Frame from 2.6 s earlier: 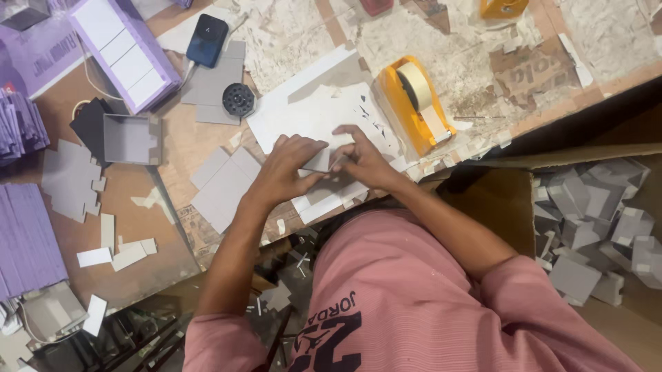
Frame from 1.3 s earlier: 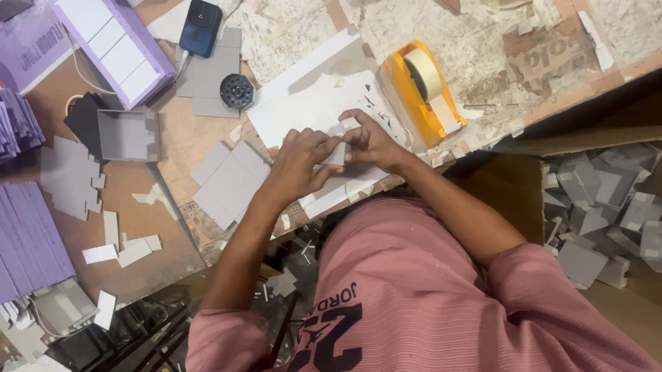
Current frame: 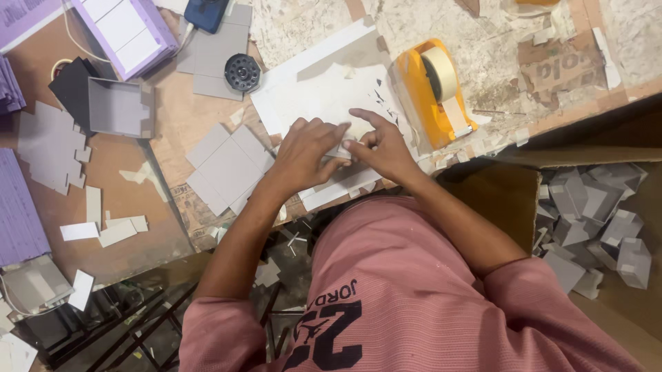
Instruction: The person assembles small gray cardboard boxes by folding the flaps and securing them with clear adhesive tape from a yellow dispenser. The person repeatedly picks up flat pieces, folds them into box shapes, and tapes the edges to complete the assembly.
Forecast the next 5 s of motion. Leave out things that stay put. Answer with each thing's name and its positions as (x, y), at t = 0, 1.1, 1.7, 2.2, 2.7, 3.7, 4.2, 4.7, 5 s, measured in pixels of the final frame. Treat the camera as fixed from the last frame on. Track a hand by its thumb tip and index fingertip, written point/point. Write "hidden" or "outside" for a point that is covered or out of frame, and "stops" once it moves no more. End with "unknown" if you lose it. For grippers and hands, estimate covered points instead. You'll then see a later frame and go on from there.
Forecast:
small gray cardboard box: (336, 151) (332, 146) (346, 145) stops
left hand: (343, 164)/(347, 123) (351, 184)/(350, 176) (344, 156)/(347, 126) (346, 154)/(349, 125) (349, 157)/(350, 126) (348, 158)/(348, 128) (348, 159)/(351, 128) (348, 159)/(349, 127) (352, 147)/(337, 115)
right hand: (347, 146)/(350, 113) (358, 156)/(352, 130) (432, 116)/(449, 101) (461, 132)/(462, 141) (463, 130)/(491, 96) (399, 143)/(425, 91) (363, 145)/(373, 104) (365, 144)/(360, 111) (372, 144)/(390, 108)

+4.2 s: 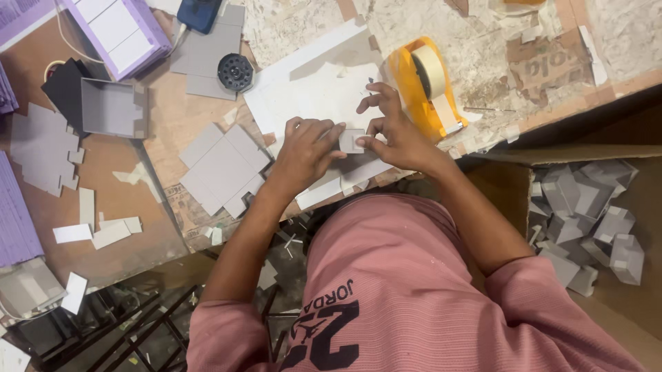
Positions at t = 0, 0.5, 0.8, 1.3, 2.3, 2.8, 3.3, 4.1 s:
small gray cardboard box: (345, 142) (346, 141) (346, 143) (353, 155) (355, 155) (355, 155) (350, 158) (355, 159)
left hand: (343, 156)/(345, 125) (343, 156)/(343, 124) (347, 144)/(330, 113) (356, 138)/(351, 110) (353, 170)/(365, 136) (355, 169)/(365, 135) (352, 172)/(364, 133) (355, 177)/(363, 122)
right hand: (357, 142)/(365, 101) (359, 142)/(354, 109) (367, 142)/(384, 105) (362, 165)/(367, 126) (378, 155)/(377, 132) (372, 158)/(380, 119) (357, 155)/(367, 127) (371, 169)/(368, 163)

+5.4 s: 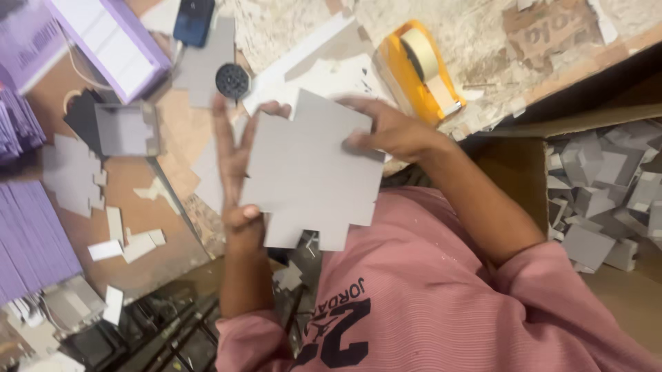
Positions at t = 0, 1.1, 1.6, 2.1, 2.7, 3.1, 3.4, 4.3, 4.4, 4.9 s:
gray cardboard box blank: (312, 172) (325, 123) (319, 125) (334, 119) (333, 126) stops
left hand: (262, 205)/(218, 102) (296, 129)/(286, 114) (296, 132)/(289, 106) (339, 129)/(338, 101) (338, 136)/(336, 104) stops
right hand: (345, 142)/(331, 113) (354, 117)/(355, 95) (352, 124)/(340, 104) (352, 126)/(342, 103) (344, 129)/(340, 105) (341, 127)/(340, 106) (344, 131)/(340, 107) (448, 100)/(452, 110) (455, 99)/(451, 111) (479, 132)/(474, 133)

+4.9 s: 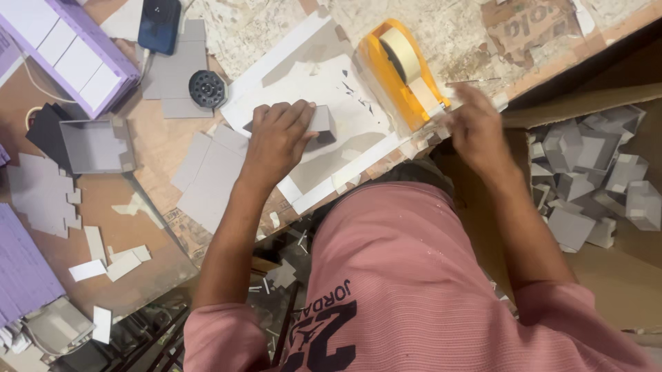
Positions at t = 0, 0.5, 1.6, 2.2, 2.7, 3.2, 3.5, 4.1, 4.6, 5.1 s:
gray cardboard box blank: (314, 124) (316, 124) (315, 125) (312, 129) (312, 128) (311, 127) (315, 128) (307, 131) (300, 121) (318, 127)
left hand: (315, 137)/(311, 107) (316, 137)/(312, 106) (313, 140)/(310, 108) (315, 143)/(310, 113) (313, 142)/(310, 113) (316, 140)/(309, 115) (316, 143)/(310, 112) (320, 113)/(284, 89) (318, 110)/(282, 90) (330, 147)/(326, 110)
right hand: (457, 122)/(452, 123) (428, 101)/(457, 57) (405, 127)/(411, 135) (325, 124)/(324, 74) (315, 131)/(319, 75) (314, 115)/(317, 93) (324, 120)/(324, 74) (325, 171)/(339, 108) (333, 159)/(335, 124) (329, 129)/(329, 98)

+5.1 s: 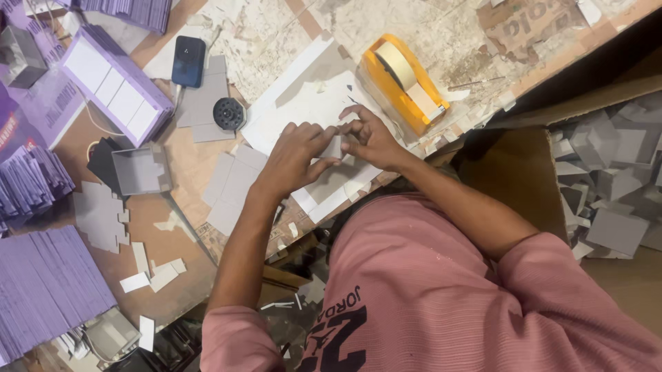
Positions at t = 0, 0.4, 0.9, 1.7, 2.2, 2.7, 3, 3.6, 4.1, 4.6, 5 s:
gray cardboard box blank: (329, 147) (331, 143) (336, 140) (332, 140) (330, 137) (319, 125) (317, 143) (336, 142) stops
left hand: (340, 165)/(334, 131) (341, 161)/(339, 128) (342, 156)/(339, 124) (342, 153)/(334, 118) (339, 155)/(337, 114) (346, 164)/(339, 161) (347, 165)/(334, 141) (342, 157)/(338, 126) stops
right hand: (341, 148)/(340, 119) (343, 140)/(347, 112) (362, 135)/(359, 119) (337, 135)/(339, 119) (347, 135)/(344, 140) (347, 125)/(351, 97) (353, 154)/(339, 127) (432, 99)/(440, 93) (440, 123)/(446, 130) (455, 114)/(477, 75) (436, 111)/(456, 78)

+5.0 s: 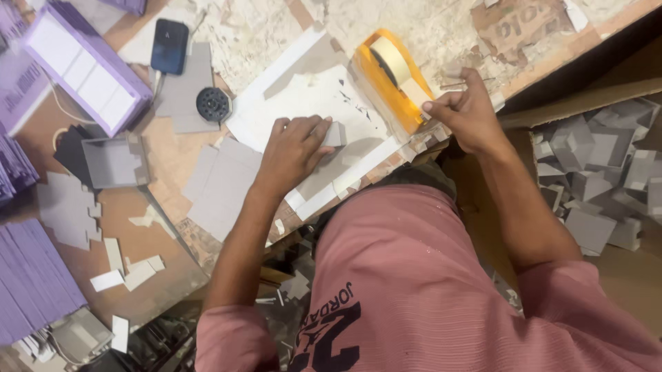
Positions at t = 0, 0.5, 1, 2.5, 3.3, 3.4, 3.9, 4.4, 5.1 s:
gray cardboard box blank: (328, 135) (327, 135) (330, 135) (333, 133) (330, 131) (330, 131) (325, 146) (337, 150) (339, 151)
left hand: (332, 152)/(328, 120) (333, 152)/(329, 119) (336, 152)/(331, 119) (337, 151)/(331, 119) (337, 148)/(325, 115) (335, 148)/(326, 117) (330, 125)/(298, 105) (332, 145)/(329, 105) (336, 166)/(343, 139)
right hand: (428, 107)/(448, 73) (458, 121)/(479, 94) (442, 141)/(472, 93) (349, 130)/(349, 75) (344, 131)/(337, 97) (345, 131)/(341, 94) (350, 167)/(356, 101) (355, 155)/(351, 115) (354, 153)/(353, 116)

